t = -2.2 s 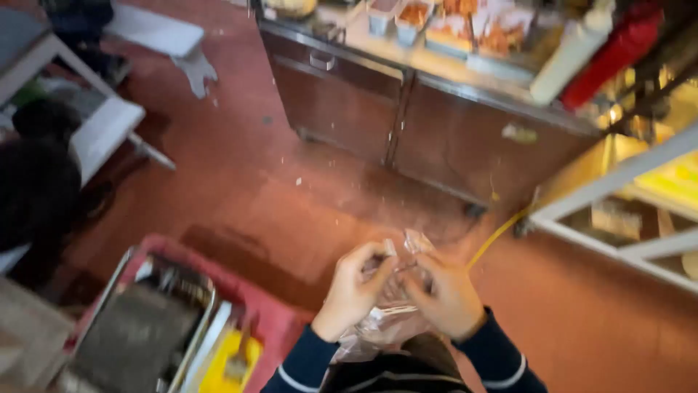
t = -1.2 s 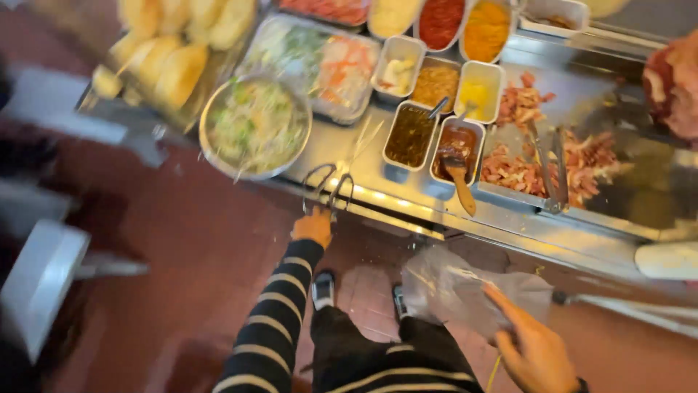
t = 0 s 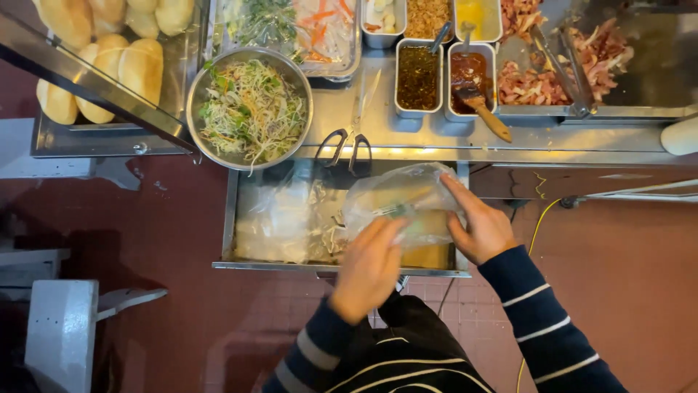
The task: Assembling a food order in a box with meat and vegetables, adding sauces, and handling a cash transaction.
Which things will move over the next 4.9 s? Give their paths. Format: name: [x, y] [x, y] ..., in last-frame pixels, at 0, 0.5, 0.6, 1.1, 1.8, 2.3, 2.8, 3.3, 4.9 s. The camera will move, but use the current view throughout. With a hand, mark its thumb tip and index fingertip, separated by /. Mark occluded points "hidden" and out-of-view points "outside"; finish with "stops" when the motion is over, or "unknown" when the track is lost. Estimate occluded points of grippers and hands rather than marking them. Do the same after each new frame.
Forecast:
clear plastic bag: [401, 202] [415, 209] [409, 208] [406, 173] stops
steel drawer: [340, 222] [340, 222] [340, 222] [340, 222] [340, 222] [346, 225] [347, 181] [355, 166] [355, 166]
left hand: [394, 245]/[411, 222] [415, 213]/[413, 211] [430, 224]/[429, 215] [407, 262]/[419, 248] [401, 288]/[401, 280] [350, 279]/[347, 273] [359, 209]/[353, 204] [401, 219]/[402, 210] unknown
right hand: [453, 217]/[443, 178] [473, 215]/[469, 190] [458, 213]/[451, 191] [397, 186]/[399, 173] [525, 233]/[519, 228] [574, 256]/[561, 251] [547, 267]/[536, 262] [511, 264]/[500, 259] [319, 167]/[318, 164]

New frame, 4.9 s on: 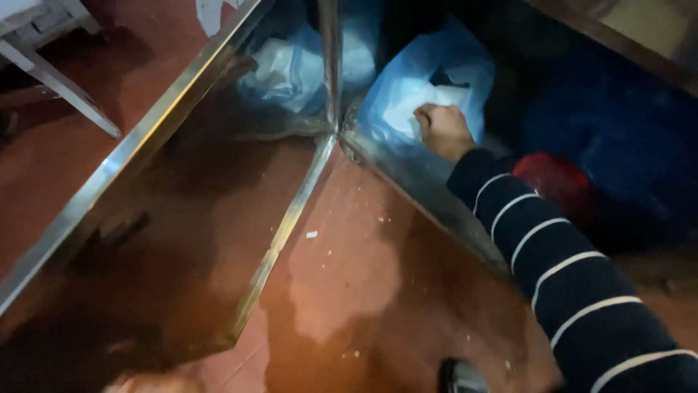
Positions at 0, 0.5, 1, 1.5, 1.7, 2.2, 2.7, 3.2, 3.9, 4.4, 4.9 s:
steel drawer: outside outside outside outside outside outside outside [505, 10] [515, 30] stops
steel cabinet door: hidden hidden hidden hidden [389, 196] outside hidden hidden hidden hidden hidden
white foam takeout box: [436, 98] [436, 92] [459, 22] [530, 247] outside outside hidden hidden [366, 28] outside outside
right hand: [414, 114]/[414, 113] [447, 120]/[446, 122] [488, 33]/[495, 32] [636, 325]/[637, 300] outside unknown

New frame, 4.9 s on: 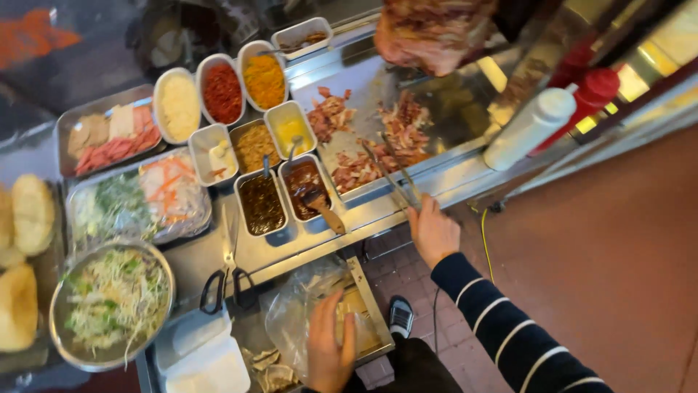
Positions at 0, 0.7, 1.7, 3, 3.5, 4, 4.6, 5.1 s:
metal tongs: [393, 175] outside outside [413, 252] [434, 212] outside outside outside
left hand: [348, 317]/[340, 292] outside outside [409, 264]/[403, 280] [442, 220]/[433, 235] outside outside outside
right hand: [410, 211]/[424, 196] outside outside unknown

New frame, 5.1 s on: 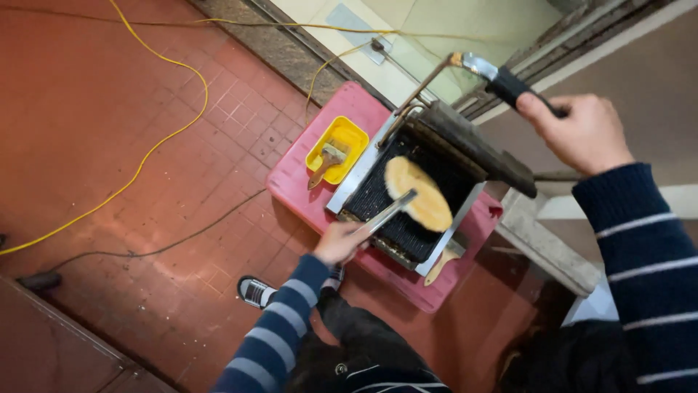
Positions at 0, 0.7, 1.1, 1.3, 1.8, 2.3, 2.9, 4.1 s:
metal tongs: [384, 216] outside outside outside outside outside outside outside
sandwich press lid: [474, 147] [310, 258] hidden hidden hidden hidden hidden hidden
flat toasted bread: [418, 194] [98, 371] outside outside outside outside stops
left hand: [371, 227]/[370, 240] outside outside outside outside outside outside outside

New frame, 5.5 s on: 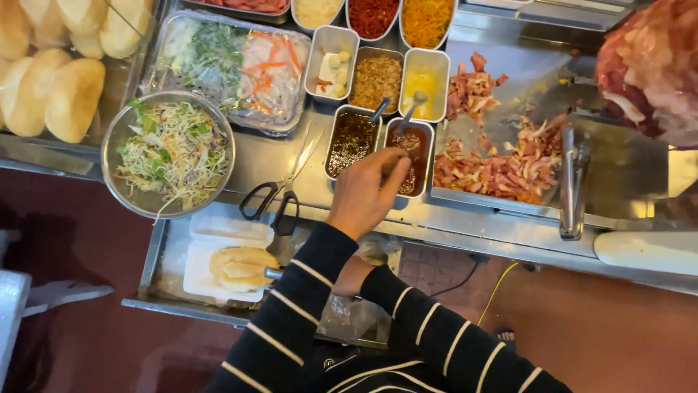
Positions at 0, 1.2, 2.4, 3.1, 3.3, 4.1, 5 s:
metal tongs: [278, 274] [294, 279] [312, 278] hidden hidden [300, 273] [248, 273]
flat toasted bread: [242, 267] [235, 270] [252, 270] [241, 268] [239, 271] [237, 269] [202, 284]
wooden sauce brush: [393, 162] [222, 292] [212, 303] [406, 153] [407, 150] [218, 286] [198, 309]
left hand: [410, 168]/[411, 161] [224, 301]/[225, 294] [221, 312]/[221, 303] [420, 164]/[414, 162] [421, 155]/[417, 153] [190, 287]/[200, 290] [172, 313]/[188, 313]
right hand: [326, 273]/[331, 280] [310, 277]/[325, 291] [325, 272]/[333, 282] [319, 286]/[329, 285] [317, 282]/[334, 292] [315, 274]/[330, 285] [282, 274]/[272, 261]

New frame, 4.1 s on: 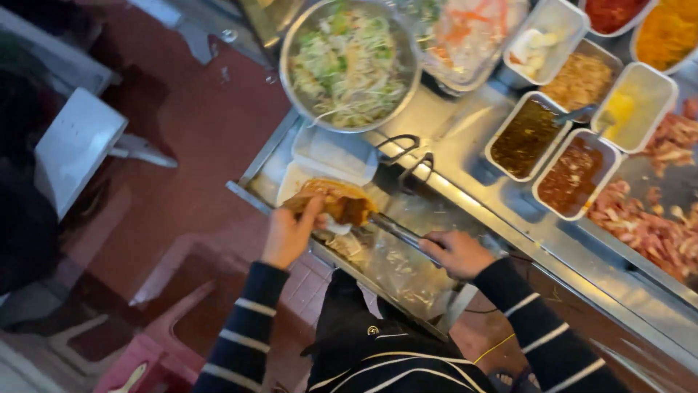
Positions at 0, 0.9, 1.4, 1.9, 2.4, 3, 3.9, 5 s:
metal tongs: [404, 233] [372, 210] [380, 227] [404, 239] [397, 227] [366, 217] [400, 227] [388, 222]
flat toasted bread: [338, 200] [307, 200] [316, 205] [322, 199] [332, 194] [335, 196] [347, 186] [326, 193]
wooden sauce brush: [330, 207] [286, 219] [291, 226] [298, 221] [292, 239] [580, 175] [407, 181] [299, 196]
left hand: [315, 197]/[318, 204] [273, 211]/[282, 218] [284, 215]/[296, 220] [285, 214]/[299, 217] [269, 238]/[282, 238] [603, 177]/[595, 171] [394, 174]/[403, 170] [307, 202]/[305, 197]
right hand: [421, 241]/[428, 257] [409, 227]/[402, 210] [409, 247]/[405, 225] [407, 227]/[411, 254] [404, 226]/[405, 239] [411, 233]/[418, 243] [407, 228]/[409, 239] [405, 224]/[406, 235]

